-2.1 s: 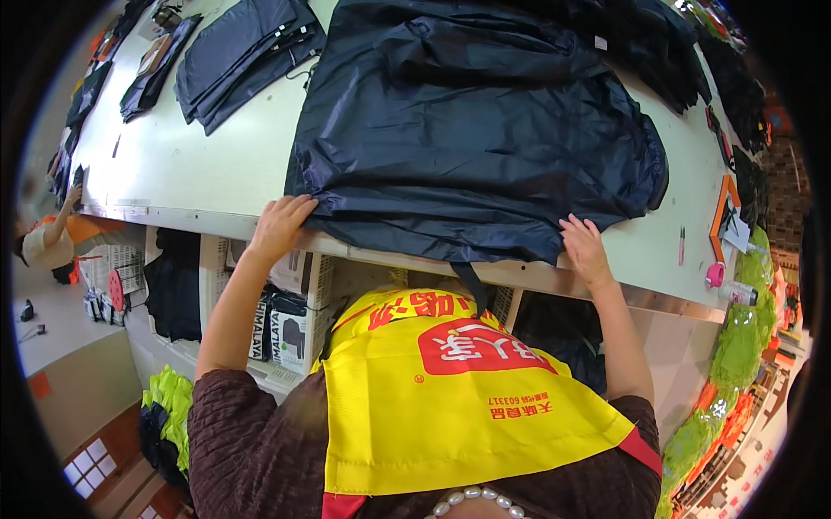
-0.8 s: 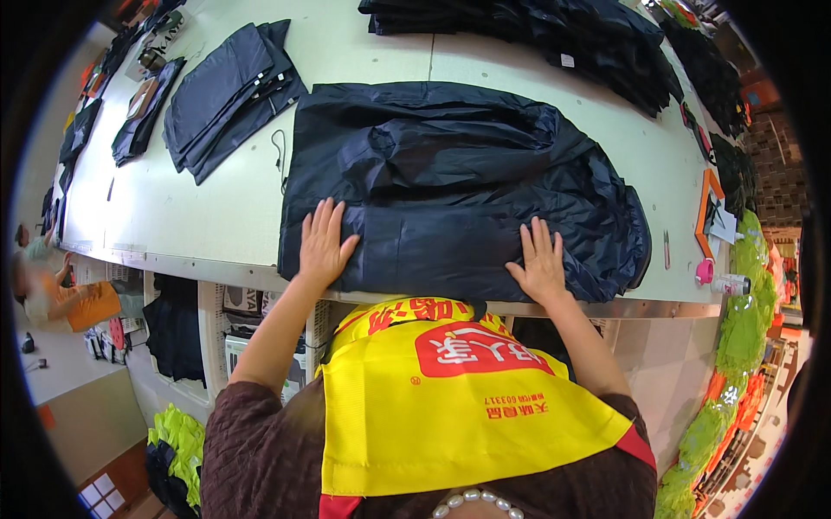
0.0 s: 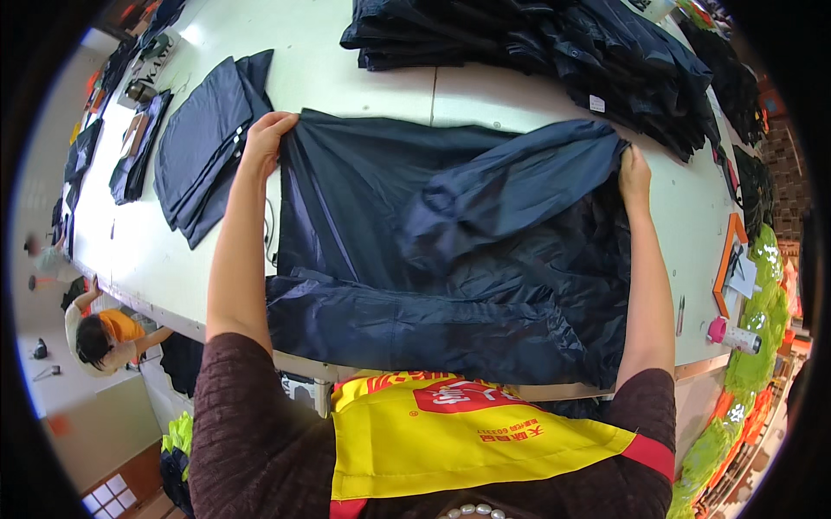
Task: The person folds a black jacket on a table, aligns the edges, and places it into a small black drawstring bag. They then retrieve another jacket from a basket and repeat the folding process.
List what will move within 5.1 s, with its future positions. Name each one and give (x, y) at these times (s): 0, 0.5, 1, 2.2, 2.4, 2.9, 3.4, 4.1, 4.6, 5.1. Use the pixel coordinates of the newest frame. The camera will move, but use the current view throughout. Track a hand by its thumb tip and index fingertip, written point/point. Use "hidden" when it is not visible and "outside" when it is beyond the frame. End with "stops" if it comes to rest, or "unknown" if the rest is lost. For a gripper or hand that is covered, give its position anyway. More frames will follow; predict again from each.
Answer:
black jacket: (452, 249) (463, 236) (469, 247) (456, 226) (450, 228) (443, 242) (458, 243) (443, 232) (449, 240) (468, 248)
left hand: (295, 118)/(294, 116) (362, 206)/(352, 171) (442, 263)/(423, 279) (625, 442)/(630, 417) (613, 431)/(629, 407) outside/(660, 517) (336, 148)/(341, 156) (294, 110)/(290, 109) (308, 169)/(305, 179) (288, 155)/(281, 157)
right hand: (626, 146)/(623, 147) (593, 184)/(610, 164) (602, 177)/(603, 158) (602, 195)/(600, 176) (602, 194)/(600, 174) (603, 193)/(603, 176) (611, 187)/(607, 170) (600, 197)/(600, 169) (533, 177)/(561, 136) (521, 208)/(550, 169)

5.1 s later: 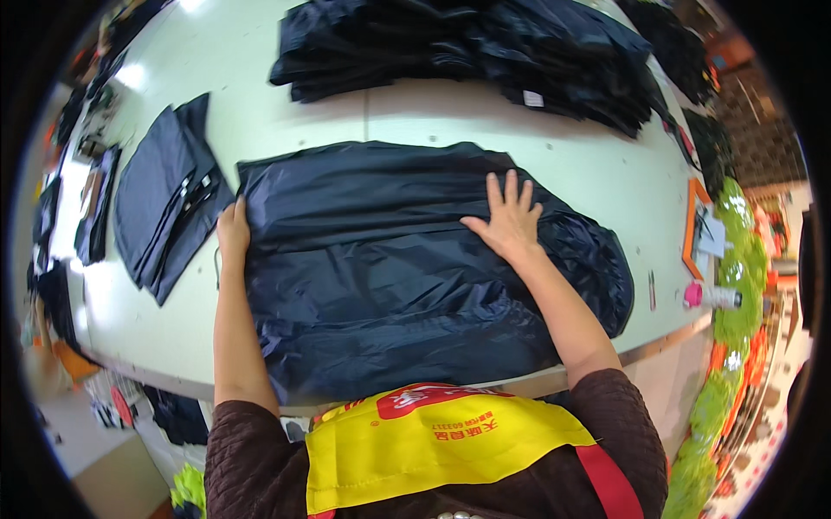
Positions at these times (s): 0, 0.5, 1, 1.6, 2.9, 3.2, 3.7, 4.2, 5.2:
black jacket: (422, 266) (430, 256) (416, 262) (412, 331) (454, 282) (446, 286) (438, 297) (481, 331) (508, 279)
folded black rain pants: hidden hidden hidden hidden hidden hidden outside (374, 280) (411, 293)
left hand: (239, 197)/(233, 198) (252, 194)/(246, 196) (274, 176)/(252, 173) (259, 362)/(255, 353) (370, 299)/(366, 277) (390, 313)/(382, 301) (392, 314)/(384, 304) (427, 330)/(407, 297) (427, 331)/(417, 284)
right hand: (470, 219)/(494, 176) (586, 202)/(593, 200) (513, 166)/(521, 142) (538, 334)/(527, 323) (348, 355)/(336, 333) (381, 231)/(355, 199) outside (513, 312)/(476, 308) (639, 225)/(625, 206)

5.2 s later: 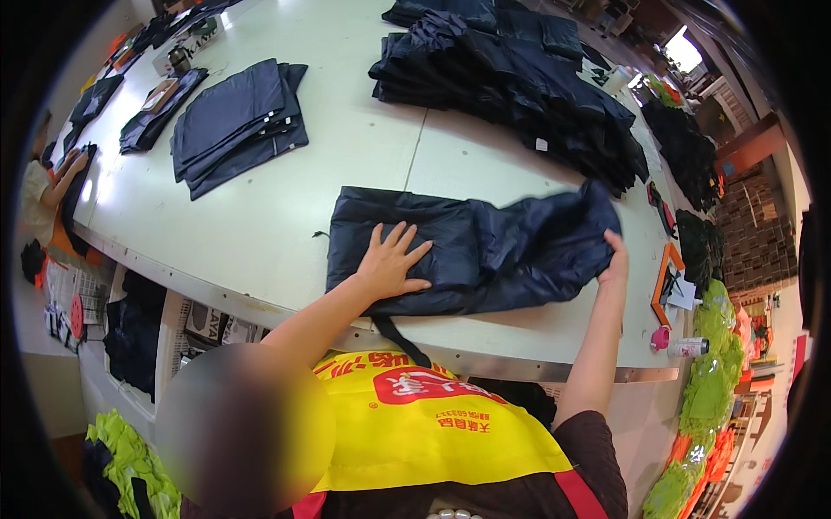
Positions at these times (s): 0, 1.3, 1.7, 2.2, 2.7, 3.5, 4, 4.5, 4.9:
black jacket: (500, 253) (361, 244) (372, 252) (371, 255) (372, 244) (471, 243) (521, 249) (526, 256) (514, 254)
black storage bag with printed front: (227, 110) (227, 110) (227, 110) (227, 110) (227, 110) (230, 115) (238, 119) (239, 135) (331, 227)
left hand: (426, 283)/(429, 241) (414, 305)/(416, 260) (327, 310)/(352, 282) (311, 287)/(342, 276) (352, 281)/(358, 273) (253, 127)/(253, 118) (253, 140)/(251, 137) (267, 146)/(269, 145) (356, 278)/(357, 271)
right hand: (607, 230)/(597, 221) (409, 236)/(417, 219) (395, 240)/(405, 227) (397, 237)/(407, 229) (371, 227)/(401, 203) (469, 250)/(480, 225) (524, 246)/(526, 235) (530, 252)/(532, 237) (515, 252)/(516, 236)

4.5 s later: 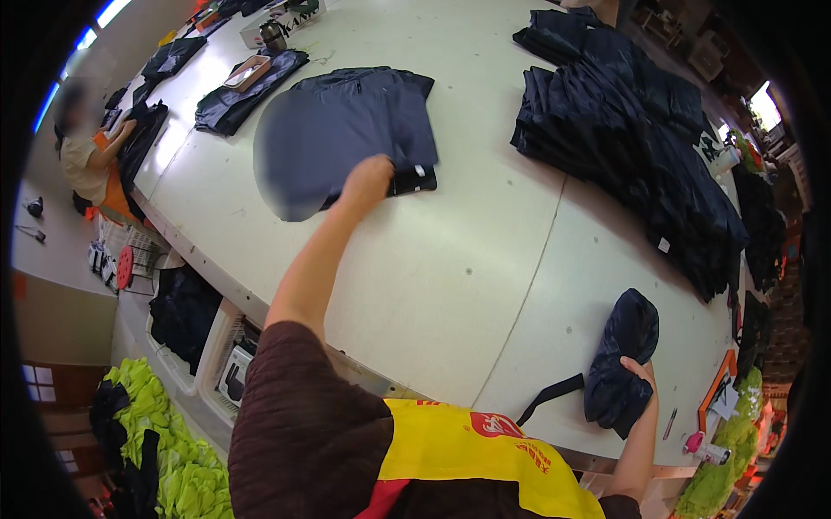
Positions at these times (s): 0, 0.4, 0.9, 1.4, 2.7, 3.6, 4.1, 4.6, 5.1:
black jacket: (621, 361) (615, 364) (590, 369) (549, 347) (541, 399) (547, 357) (524, 346) (564, 353) (572, 340)
black storage bag with printed front: (348, 145) (459, 303) (461, 319) (453, 325) (571, 336) (580, 342) (579, 332) (570, 319) (565, 306)
left hand: (386, 174)/(388, 172) (467, 356)/(470, 352) (480, 333)/(476, 325) (462, 315)/(459, 313) (476, 407)/(486, 388) (513, 381)/(511, 376) (513, 368)/(518, 359) (515, 360)/(513, 348) (539, 332)/(538, 330)
right hand: (626, 361)/(630, 341) (619, 367)/(621, 344) (593, 374)/(605, 342) (551, 359)/(569, 329) (558, 345)/(541, 342) (571, 309)/(555, 307) (530, 361)/(541, 328) (523, 352)/(519, 323) (528, 331)/(534, 331)

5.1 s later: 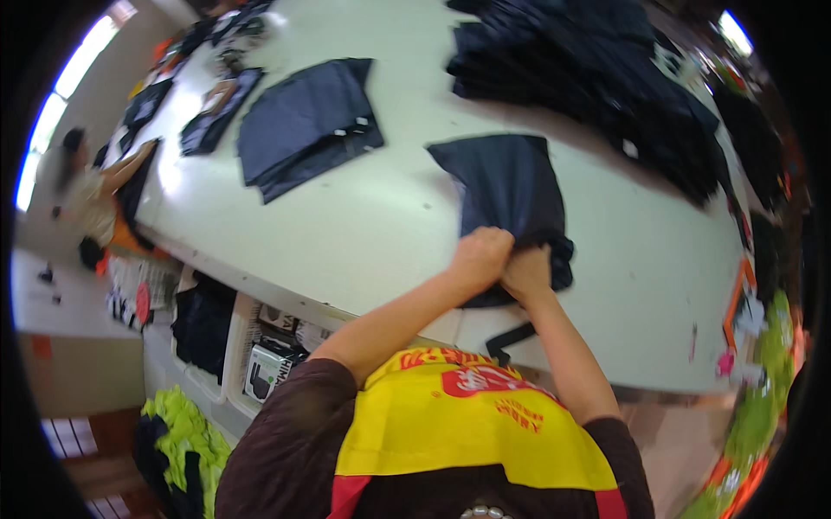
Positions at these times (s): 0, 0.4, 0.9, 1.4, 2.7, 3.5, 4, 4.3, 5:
black jacket: (552, 257) (570, 234) (580, 223) (511, 264) (488, 235) (489, 217) hidden hidden hidden
black storage bag with printed front: (506, 201) (508, 192) (507, 202) (522, 206) (525, 195) (524, 199) (507, 207) (504, 213) (504, 229)
left hand: (506, 246)/(504, 245) (517, 227)/(516, 222) (532, 252)/(530, 241) (474, 249)/(487, 212) (487, 267)/(486, 254) (486, 281)/(487, 272) (465, 287)/(463, 278) (513, 309)/(511, 299) (506, 304)/(499, 299)
right hand: (502, 254)/(510, 255) (514, 221)/(515, 208) (513, 190)/(515, 176) (516, 246)/(521, 230) (515, 261)/(507, 226) (523, 236)/(506, 190) (505, 275)/(481, 269) (483, 262)/(461, 236) (522, 297)/(512, 285)

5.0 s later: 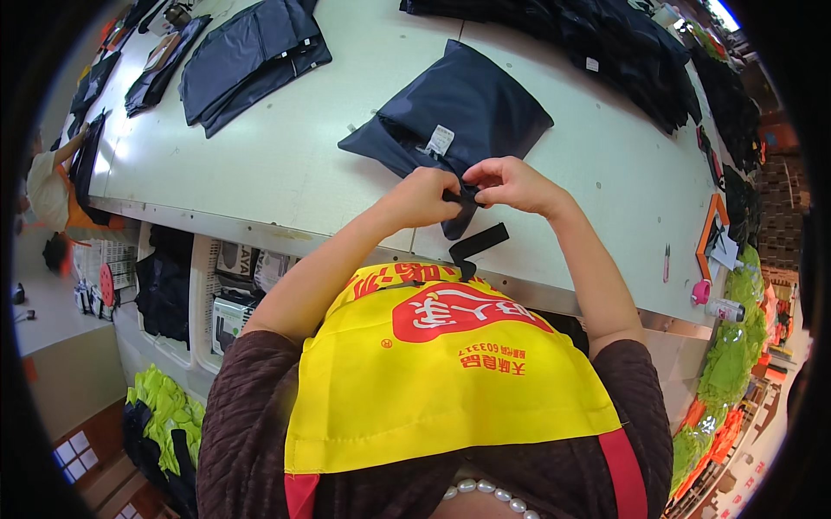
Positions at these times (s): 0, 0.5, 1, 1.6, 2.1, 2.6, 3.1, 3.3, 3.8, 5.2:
black storage bag with printed front: (452, 123) (443, 145) (443, 152) (445, 149) (447, 155) (451, 164) (450, 166) (458, 168) (467, 179) (296, 272)
left hand: (460, 201)/(453, 199) (455, 226)/(457, 222) (465, 237)/(455, 225) (448, 215)/(446, 206) (463, 211)/(460, 204) (471, 213)/(464, 210) (472, 221)/(468, 213) (428, 196)/(414, 171) (405, 194)/(412, 209) (260, 302)/(254, 304)
right hand: (477, 193)/(466, 181) (484, 210)/(476, 206) (472, 213)/(474, 196) (473, 212)/(477, 204) (499, 245)/(488, 215) (504, 221)/(515, 231) (487, 210)/(492, 220) (494, 218)/(499, 226) (423, 245)/(427, 221) (352, 268)/(349, 229)

